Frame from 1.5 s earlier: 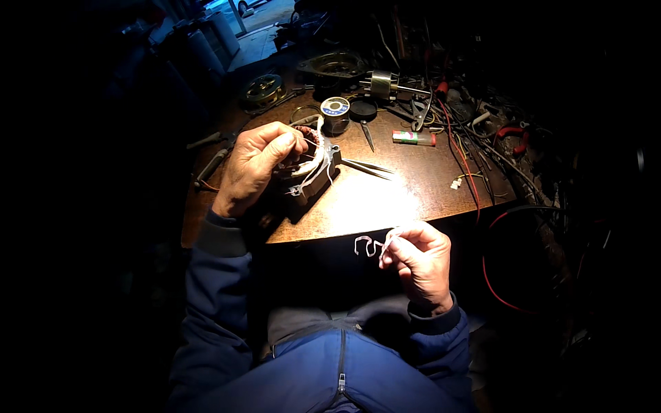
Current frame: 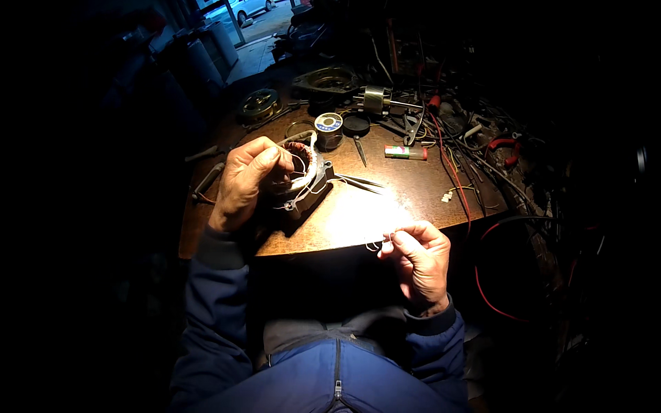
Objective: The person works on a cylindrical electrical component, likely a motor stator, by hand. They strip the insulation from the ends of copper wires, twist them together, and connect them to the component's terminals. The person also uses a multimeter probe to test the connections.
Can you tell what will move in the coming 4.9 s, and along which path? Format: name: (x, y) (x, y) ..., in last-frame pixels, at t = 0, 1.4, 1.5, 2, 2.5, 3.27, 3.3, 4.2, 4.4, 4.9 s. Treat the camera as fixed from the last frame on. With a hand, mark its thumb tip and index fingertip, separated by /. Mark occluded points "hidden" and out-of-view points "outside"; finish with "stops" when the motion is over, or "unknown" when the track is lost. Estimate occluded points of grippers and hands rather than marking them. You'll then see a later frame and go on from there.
white lacing string: (378, 244) (367, 246) (366, 246) (359, 248) (347, 251) (331, 207) (330, 207) (319, 198) (314, 190) (311, 195)
left hand: (275, 147)/(285, 166) (270, 146)/(276, 165) (272, 149)/(276, 168) (271, 148)/(276, 165) (275, 154)/(284, 168) (278, 160)/(288, 176) (279, 160)/(288, 177) (315, 177)/(318, 176) (315, 176)/(316, 176) (310, 171)/(312, 171)
right hand: (397, 235)/(395, 227) (410, 287)/(412, 288) (411, 291)/(413, 293) (410, 299)/(410, 300) (394, 264)/(398, 259) (337, 202)/(336, 193) (337, 202)/(336, 193) (332, 190)/(332, 180) (345, 184)/(348, 156) (323, 183)/(324, 176)

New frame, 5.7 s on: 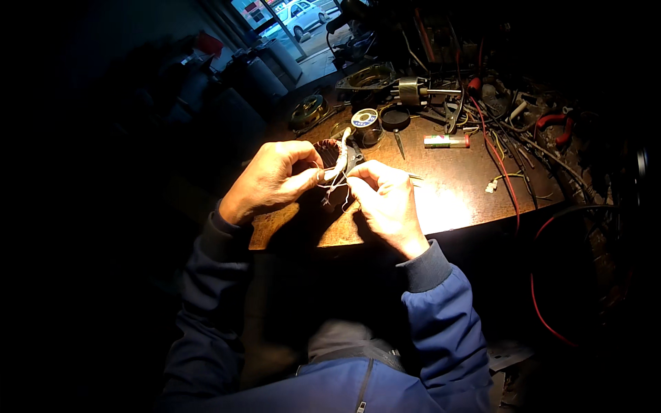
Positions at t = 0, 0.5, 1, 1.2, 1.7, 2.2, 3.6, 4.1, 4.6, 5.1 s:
motor stator with copper windings: (333, 167) (327, 170) (325, 170) (324, 170) (325, 169) (330, 170) (330, 169) (328, 166) (342, 179) (348, 187)
white lacing string: (339, 189) (331, 192) (328, 190) (327, 190) (329, 190) (332, 193) (335, 194) (337, 197) (349, 211) (340, 211)
left hand: (319, 175)/(319, 171) (302, 163)/(302, 169) (298, 163)/(298, 168) (300, 162)/(301, 168) (302, 167)/(303, 170) (309, 173)/(310, 177) (314, 182)/(313, 184) (322, 198)/(318, 193) (340, 224)/(333, 209) (332, 220)/(330, 210)
right hand: (352, 179)/(349, 183) (347, 181)/(348, 182) (342, 175)/(342, 174) (340, 175)/(340, 174) (345, 176)/(343, 173) (347, 184)/(344, 177) (353, 192)/(353, 187) (351, 193)/(351, 186) (362, 210)/(366, 199) (355, 208)/(372, 181)

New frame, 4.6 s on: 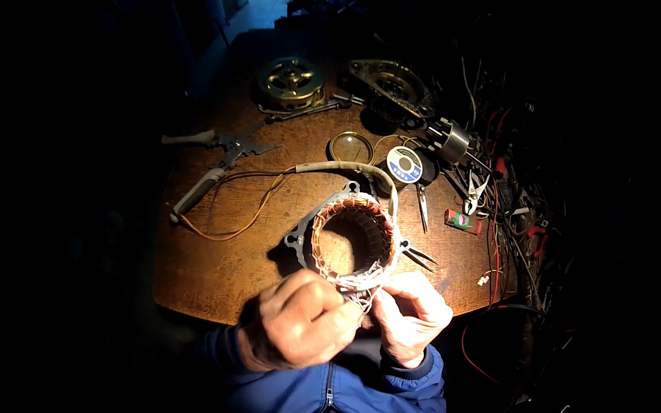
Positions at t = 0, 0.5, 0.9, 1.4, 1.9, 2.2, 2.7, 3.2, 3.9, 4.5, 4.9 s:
motor stator with copper windings: (349, 241) (355, 254) (349, 239) (341, 234) (350, 252) (352, 261) (353, 248) (356, 252) (363, 263) (362, 254) (352, 251)
white lacing string: (362, 298) (362, 306) (364, 287) (368, 291) (369, 297) (372, 292) (363, 285) (356, 284) (415, 365) (371, 285) (353, 290)
left hand: (349, 312)/(355, 307) (354, 321)/(357, 313) (348, 312)/(354, 305) (340, 301)/(346, 302) (358, 306)/(362, 303) (356, 305)/(359, 303) (345, 290)/(351, 290) (346, 294)/(350, 291) (345, 302)/(343, 302) (333, 300)/(335, 302) (313, 302)/(308, 303)
right hand: (371, 291)/(381, 282) (380, 304)/(406, 274) (388, 254)/(369, 244) (370, 235)/(369, 232) (380, 289)/(382, 278) (386, 290)/(384, 277) (368, 275)/(367, 261) (359, 285)/(365, 281) outside/(444, 409) (433, 308)/(433, 287) (381, 271)/(361, 247)

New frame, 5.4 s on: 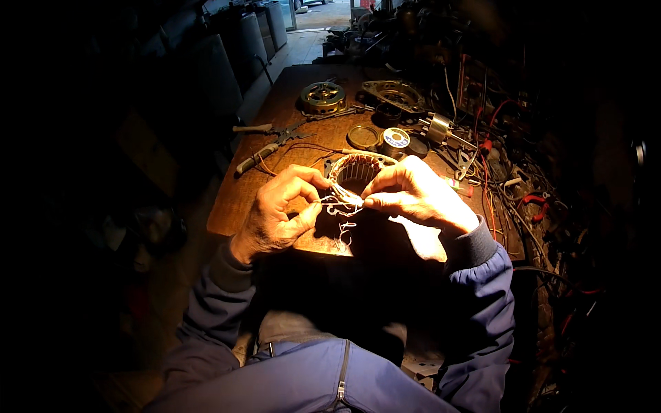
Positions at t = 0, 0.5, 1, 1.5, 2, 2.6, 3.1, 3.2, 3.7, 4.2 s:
white lacing string: (342, 212) (349, 213) (325, 262) (342, 267) (355, 217) (335, 224) (342, 222) (342, 222) (345, 220) (337, 237)
left hand: (317, 207)/(313, 203) (351, 230)/(343, 215) (274, 330)/(279, 326) (322, 334)/(319, 329) (345, 228)/(334, 215) (339, 199)/(338, 198) (351, 182)/(347, 194) (351, 183)/(347, 195) (337, 228)/(335, 235) (333, 204)/(340, 209)

